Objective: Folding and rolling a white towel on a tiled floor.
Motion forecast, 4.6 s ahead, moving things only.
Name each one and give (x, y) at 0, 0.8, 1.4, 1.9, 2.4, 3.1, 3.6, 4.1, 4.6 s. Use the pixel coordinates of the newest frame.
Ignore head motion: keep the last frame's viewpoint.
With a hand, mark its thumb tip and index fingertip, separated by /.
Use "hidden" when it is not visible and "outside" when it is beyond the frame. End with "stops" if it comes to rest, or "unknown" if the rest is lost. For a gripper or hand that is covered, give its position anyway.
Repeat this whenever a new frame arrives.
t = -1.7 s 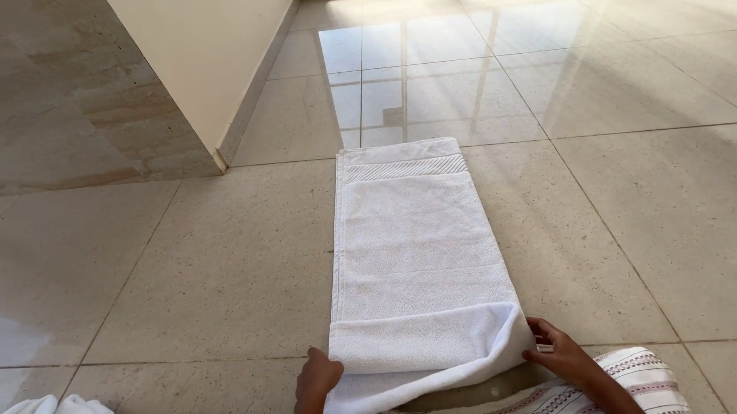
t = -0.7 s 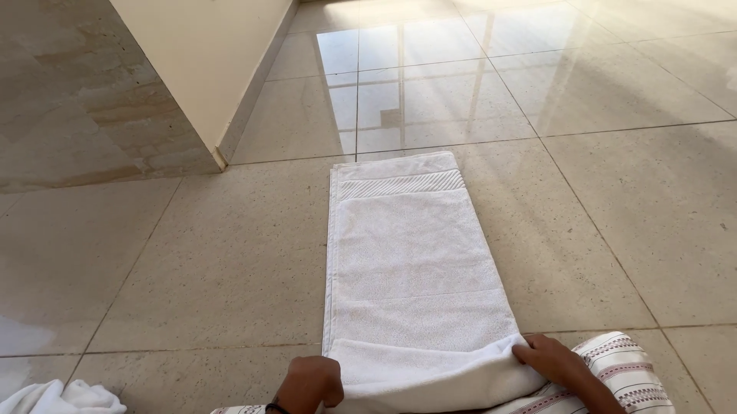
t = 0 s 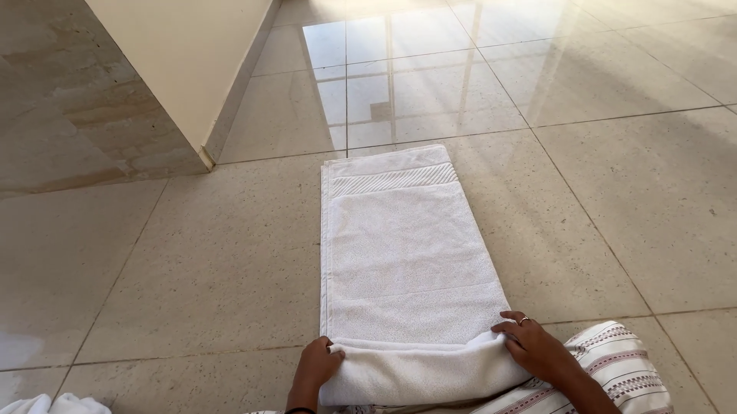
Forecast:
left hand: (342, 354)/(332, 348) (346, 356)/(316, 346) (340, 345)/(320, 344) (331, 352)/(325, 342) (329, 345)/(322, 339) (393, 408)/(395, 347) (384, 377)/(374, 363) (373, 349)/(353, 351) (372, 345)/(353, 346)
right hand: (507, 340)/(495, 324) (510, 333)/(517, 319) (512, 317)/(514, 306) (509, 322)/(508, 314) (474, 394)/(462, 346) (486, 392)/(460, 338) (481, 362)/(483, 362) (466, 333)/(470, 322) (394, 362)/(395, 336)

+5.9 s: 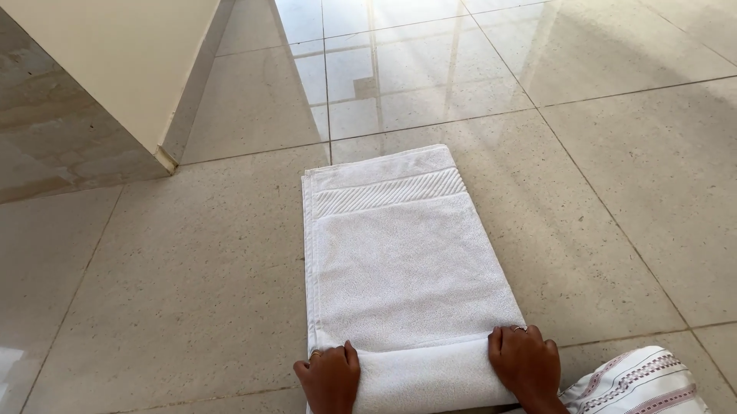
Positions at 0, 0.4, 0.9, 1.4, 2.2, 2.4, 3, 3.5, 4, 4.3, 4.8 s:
white towel with ribbed band: (407, 282) (405, 284) (409, 296) (411, 306) (413, 313) (414, 316) (414, 312) (414, 313) (409, 311) (409, 306) (414, 312)
left hand: (347, 345)/(342, 367) (403, 338)/(386, 355) (405, 409)/(392, 351) outside/(396, 380) outside/(358, 399) outside/(361, 404) outside/(384, 380) (399, 406)/(383, 366) (391, 413)/(381, 366) outside/(377, 363) (359, 413)/(358, 365)
right hand: (497, 332)/(507, 349) (496, 332)/(506, 350) (468, 390)/(469, 355) outside/(460, 367) (493, 396)/(468, 375) (497, 401)/(474, 381) (470, 363)/(468, 351) outside/(400, 377) outside/(477, 339) (518, 387)/(491, 333) (530, 391)/(493, 353)

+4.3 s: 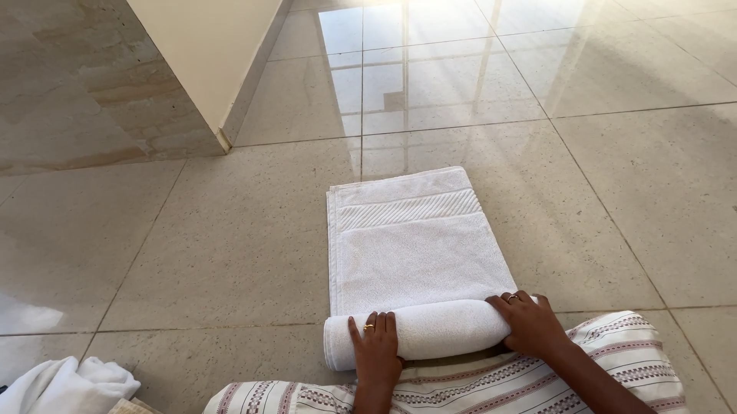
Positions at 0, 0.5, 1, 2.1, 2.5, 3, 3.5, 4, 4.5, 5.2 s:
white towel with ribbed band: (420, 270) (424, 274) (422, 275) (422, 275) (417, 283) stops
left hand: (391, 360)/(389, 315) (371, 353)/(373, 312) (340, 357)/(364, 308) (345, 307)/(328, 318) (341, 315)/(317, 329) (377, 329)/(354, 312) (400, 383)/(389, 317) (395, 367)/(390, 316) (411, 384)/(391, 318) (368, 319)/(343, 320)
right hand: (509, 343)/(490, 298) (518, 344)/(491, 316) (505, 353)/(489, 305) (502, 331)/(518, 307) (496, 331)/(521, 300) (499, 315)/(515, 307) (465, 349)/(467, 316) (390, 374)/(399, 326) (461, 374)/(465, 312) (471, 378)/(468, 313)

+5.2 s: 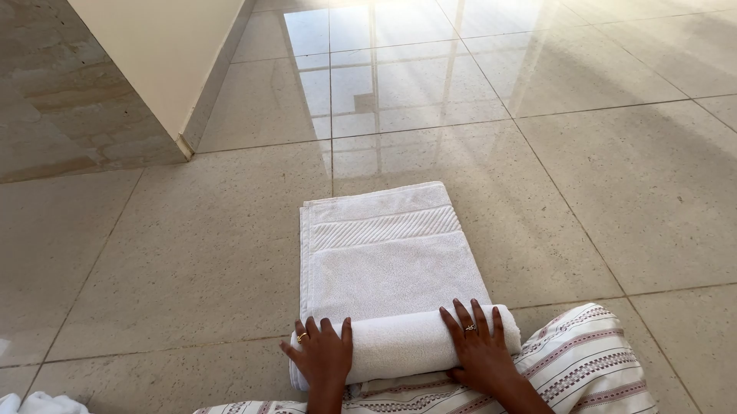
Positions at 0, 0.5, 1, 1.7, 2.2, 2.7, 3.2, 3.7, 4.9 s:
white towel with ribbed band: (394, 287) (397, 287) (398, 287) (399, 284) (401, 283) (397, 284) (398, 294) (399, 310) (396, 300)
left hand: (346, 323)/(321, 325) (340, 325)/(311, 331) (372, 363)/(365, 320) (371, 355)/(374, 327) (369, 347)/(373, 322) (369, 352)/(370, 322) (379, 378)/(364, 327) (357, 384)/(345, 354) (389, 371)/(369, 310)
right hand: (451, 375)/(445, 310) (449, 379)/(445, 309) (445, 373)/(443, 304) (444, 368)/(442, 303) (446, 375)/(442, 308) (459, 349)/(440, 305) (459, 350)/(444, 326) (474, 364)/(449, 340) (426, 342)/(427, 298)

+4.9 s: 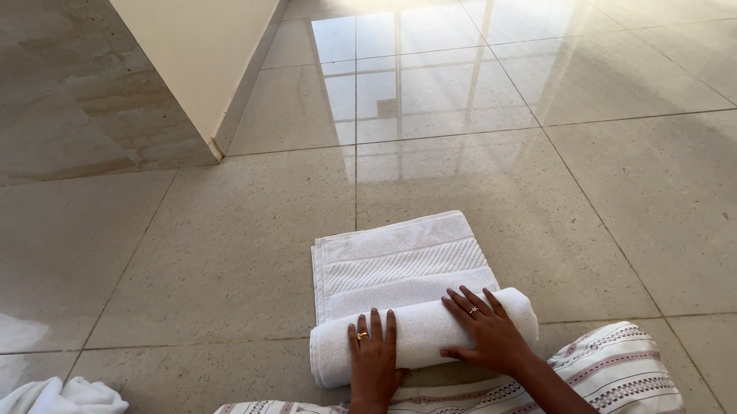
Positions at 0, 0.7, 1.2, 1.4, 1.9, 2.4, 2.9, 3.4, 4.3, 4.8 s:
left hand: (406, 372)/(387, 310) (395, 343)/(385, 312) (413, 374)/(386, 315) (413, 373)/(387, 313) (408, 387)/(385, 318) (361, 359)/(324, 317) (350, 328)/(327, 331) (388, 345)/(357, 330) (404, 398)/(380, 321) (406, 398)/(380, 322)
right hand: (443, 344)/(445, 301) (406, 368)/(400, 333) (473, 359)/(451, 301) (493, 354)/(477, 288) (500, 353)/(480, 312) (499, 357)/(480, 311) (482, 379)/(495, 314) (474, 373)/(490, 326) (479, 373)/(470, 320) (449, 361)/(450, 330)

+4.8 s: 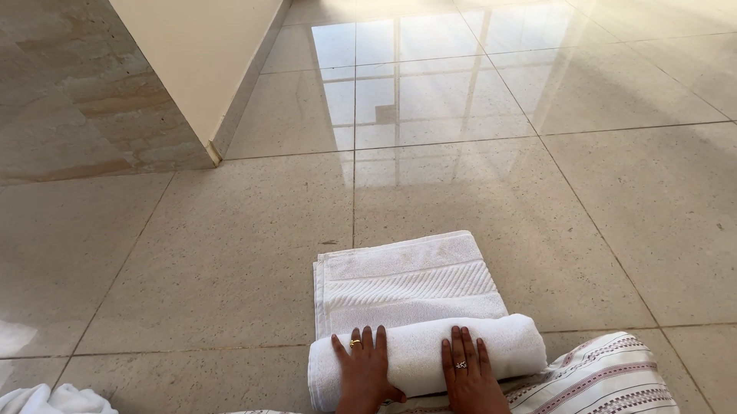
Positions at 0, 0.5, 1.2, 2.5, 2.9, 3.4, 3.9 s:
left hand: (403, 409)/(378, 330) (406, 363)/(403, 324) (408, 399)/(407, 346) (430, 351)/(400, 347) (419, 364)/(394, 350) (421, 361)/(396, 344) (422, 361)/(396, 344)
right hand: (447, 371)/(448, 340) (445, 361)/(444, 328) (458, 397)/(450, 353) (436, 325)/(447, 324) (427, 292)/(436, 271) (436, 268)/(443, 269) (405, 288)/(415, 265)

